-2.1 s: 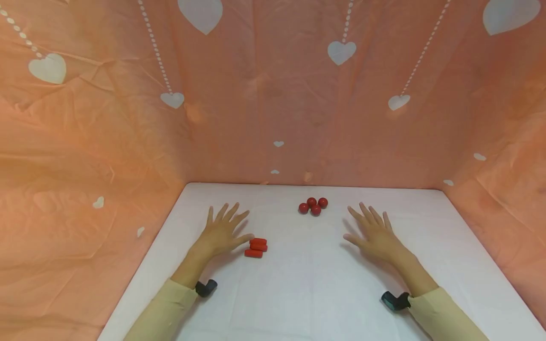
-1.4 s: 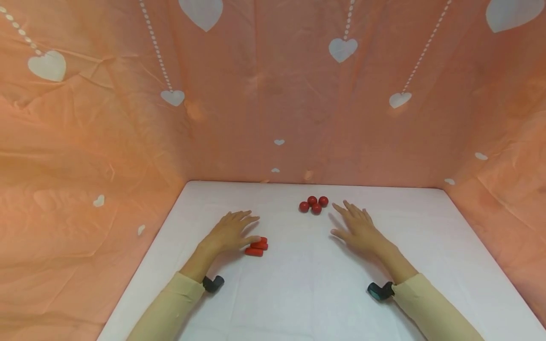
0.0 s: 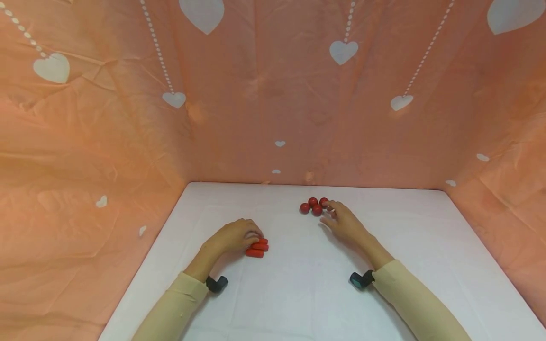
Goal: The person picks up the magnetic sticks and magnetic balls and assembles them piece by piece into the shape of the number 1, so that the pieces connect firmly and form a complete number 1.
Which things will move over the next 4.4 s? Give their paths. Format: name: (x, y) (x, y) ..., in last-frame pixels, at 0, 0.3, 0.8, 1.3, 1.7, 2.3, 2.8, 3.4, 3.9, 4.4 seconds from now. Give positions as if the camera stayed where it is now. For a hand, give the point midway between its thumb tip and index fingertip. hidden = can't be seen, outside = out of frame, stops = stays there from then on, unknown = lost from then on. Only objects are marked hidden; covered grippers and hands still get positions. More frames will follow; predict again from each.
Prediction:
red magnetic stick: (261, 242) (261, 242) (261, 240) (263, 238) (271, 235) (281, 230) (287, 229) (291, 233) stops
red magnetic ball: (317, 210) (317, 210) (317, 210) (317, 210) (318, 210) (321, 214) (318, 217) (310, 223) (306, 225) (305, 226)
left hand: (255, 241) (255, 242) (256, 240) (259, 239) (266, 237) (278, 232) (284, 234) (288, 236) stops
right hand: (319, 213) (318, 211) (316, 210) (315, 211) (315, 212) (319, 215) (314, 217) (307, 225) (303, 227) (302, 227)

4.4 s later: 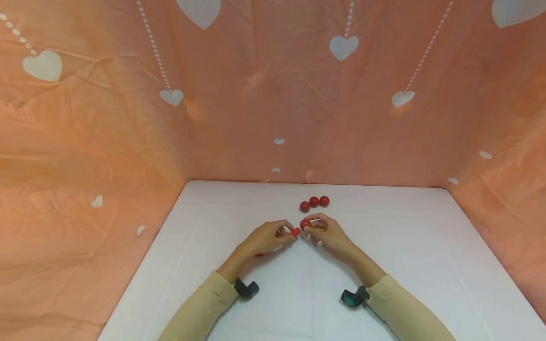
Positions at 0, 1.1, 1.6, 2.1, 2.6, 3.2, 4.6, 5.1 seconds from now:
left hand: (291, 237) (293, 232) (289, 218) (291, 207) (296, 205) (301, 205) (296, 209) (293, 213)

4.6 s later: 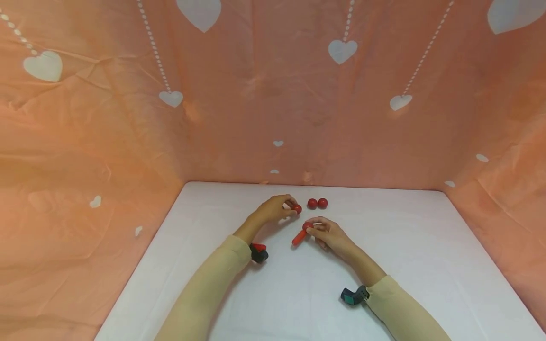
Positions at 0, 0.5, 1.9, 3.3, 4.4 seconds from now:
red magnetic ball: (297, 209) (293, 213) (285, 238) stops
left hand: (294, 210) (291, 215) (281, 240) (285, 248) (283, 243)

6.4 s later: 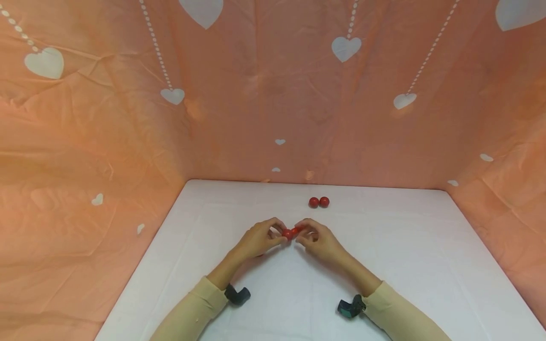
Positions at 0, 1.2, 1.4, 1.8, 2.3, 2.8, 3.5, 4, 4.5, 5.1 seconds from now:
red magnetic stick: (295, 231) (297, 233) (297, 232) (297, 232) (300, 229) (304, 226) (309, 221) stops
red magnetic ball: hidden (308, 223) (306, 222) (306, 221) (309, 219) (314, 216) (320, 214) stops
red magnetic ball: (288, 235) (290, 236) (289, 236) (290, 235) (292, 234) (297, 229) (302, 224) stops
left hand: (283, 237) (284, 238) (283, 237) (282, 236) (274, 233) (263, 234) (258, 244) (257, 246) (256, 246) (261, 243)
right hand: (293, 235) (289, 239) (288, 238) (289, 238) (291, 235) (295, 230) (300, 225) (302, 223) stops

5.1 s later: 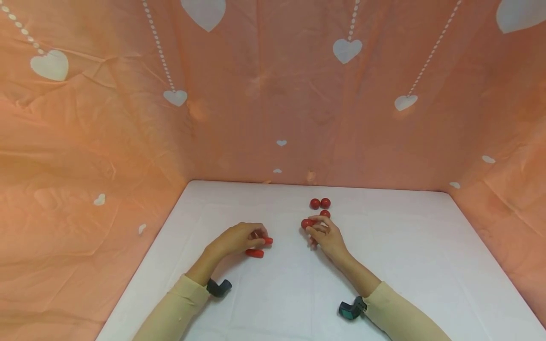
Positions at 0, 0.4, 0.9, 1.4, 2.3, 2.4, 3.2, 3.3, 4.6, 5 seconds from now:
red magnetic stick: (265, 242) (272, 238) (276, 236) (282, 234) (289, 234) (289, 234) (294, 232) stops
left hand: (262, 244) (267, 241) (273, 239) (277, 237) (287, 236) (287, 237) (291, 235) (291, 235) (294, 233) (292, 230)

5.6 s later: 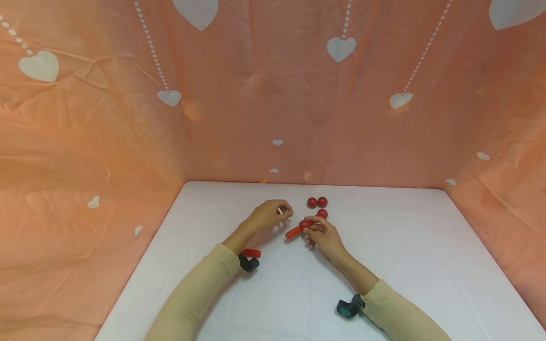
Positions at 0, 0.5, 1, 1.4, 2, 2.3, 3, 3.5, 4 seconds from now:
red magnetic ball: (312, 203) (312, 203) (312, 203) (312, 203) (312, 203) (312, 201) (310, 201) (306, 199) (300, 198)
left hand: (289, 215) (292, 206) (297, 202) (300, 200) (308, 200) (309, 202) (307, 202) (302, 199) (297, 199)

